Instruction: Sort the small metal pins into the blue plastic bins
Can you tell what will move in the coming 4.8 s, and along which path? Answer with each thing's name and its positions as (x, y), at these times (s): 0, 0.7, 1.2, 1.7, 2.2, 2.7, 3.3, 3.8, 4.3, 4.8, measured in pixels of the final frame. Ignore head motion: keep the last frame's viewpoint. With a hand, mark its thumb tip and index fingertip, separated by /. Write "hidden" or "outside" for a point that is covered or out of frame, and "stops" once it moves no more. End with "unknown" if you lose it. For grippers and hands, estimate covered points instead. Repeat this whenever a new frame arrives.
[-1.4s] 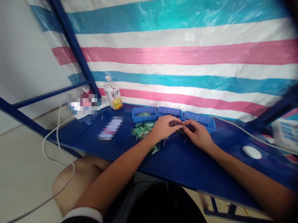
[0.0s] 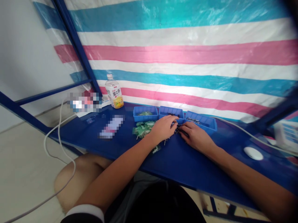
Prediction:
small metal pin: hidden hidden (182, 125) (183, 124) (182, 124) (183, 124) (188, 120) hidden hidden hidden
left hand: (177, 123)/(180, 119) (178, 125)/(182, 121) (180, 126)/(183, 125) (181, 125)/(185, 116) (182, 123)/(183, 116) (181, 125)/(183, 116) (180, 120)/(181, 114) (180, 120)/(181, 115) stops
right hand: (181, 132)/(177, 131) (183, 129)/(180, 128) (184, 126)/(187, 121) (182, 127)/(185, 121) (182, 126)/(181, 128) (181, 127)/(181, 130) (188, 121)/(188, 127) (182, 132)/(189, 131) (182, 131)/(181, 130) (184, 126)/(182, 125)

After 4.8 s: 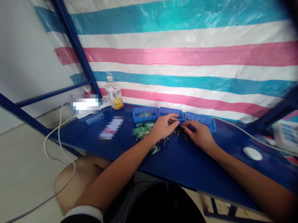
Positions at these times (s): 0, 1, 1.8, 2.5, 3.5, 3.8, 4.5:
left hand: (179, 122)/(181, 117) (178, 123)/(181, 122) (177, 126)/(182, 125) (180, 127)/(183, 123) (178, 128)/(178, 124) (179, 127)/(179, 121) (174, 125)/(177, 114)
right hand: (183, 127)/(182, 126) (184, 128)/(178, 126) (183, 129)/(182, 128) (182, 130)/(183, 124) (182, 128)/(181, 124) (182, 127)/(181, 126) (182, 120)/(180, 125)

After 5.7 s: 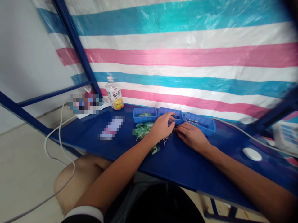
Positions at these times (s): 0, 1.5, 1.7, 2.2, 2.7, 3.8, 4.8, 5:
left hand: (174, 123)/(177, 115) (177, 127)/(179, 124) (177, 128)/(180, 118) (181, 127)/(182, 119) (179, 125)/(181, 123) (180, 127)/(177, 120) (174, 124)/(177, 123) (174, 124)/(177, 123)
right hand: (178, 132)/(174, 133) (182, 128)/(180, 125) (182, 129)/(179, 128) (184, 129)/(182, 123) (179, 129)/(181, 127) (181, 128)/(178, 130) (178, 133)/(172, 132) (178, 133)/(174, 133)

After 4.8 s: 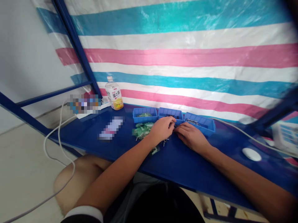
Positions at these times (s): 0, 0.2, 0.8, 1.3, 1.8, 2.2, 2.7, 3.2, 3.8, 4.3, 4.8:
small metal pin: hidden hidden hidden hidden hidden (182, 126) (179, 126) (180, 126) (188, 121) hidden hidden
left hand: (173, 124)/(176, 123) (174, 125)/(177, 123) (177, 126)/(182, 123) (178, 124)/(181, 124) (179, 126)/(182, 120) (179, 127)/(184, 125) (178, 129)/(178, 126) (179, 128)/(180, 122) (174, 124)/(176, 125) stops
right hand: (178, 133)/(171, 132) (178, 133)/(174, 133) (182, 128)/(181, 128) (181, 129)/(180, 128) (184, 129)/(182, 122) (181, 128)/(183, 127) (182, 129)/(183, 124) (181, 130)/(179, 130) (189, 123)/(187, 131) (180, 134)/(179, 130) (182, 132)/(179, 130)

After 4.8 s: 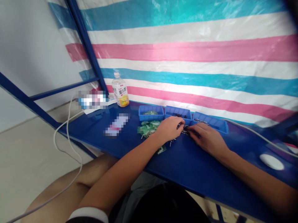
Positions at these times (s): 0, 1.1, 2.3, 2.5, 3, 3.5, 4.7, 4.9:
small metal pin: hidden hidden hidden hidden hidden hidden (189, 125) (195, 119)
left hand: (183, 125)/(185, 126) (183, 129)/(187, 124) (186, 125)/(190, 123) (186, 126)/(191, 119) (185, 124)/(190, 119) (185, 125)/(189, 119) (188, 123)/(191, 119) (187, 123)/(189, 116)
right hand: (190, 132)/(187, 130) (188, 133)/(182, 131) (189, 130)/(189, 128) (189, 131)/(190, 129) (187, 135)/(183, 129) (189, 134)/(184, 133) (189, 129)/(188, 130) (194, 123)/(193, 128)

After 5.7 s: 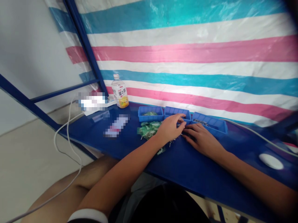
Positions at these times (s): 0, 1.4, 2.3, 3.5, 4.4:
left hand: (185, 123)/(188, 117) (185, 123)/(191, 122) (184, 124)/(186, 121) (182, 123)/(185, 119) (182, 124)/(184, 122)
right hand: (185, 137)/(180, 132) (190, 129)/(189, 127) (190, 127)/(188, 122) (186, 135)/(185, 131) (187, 133)/(182, 131)

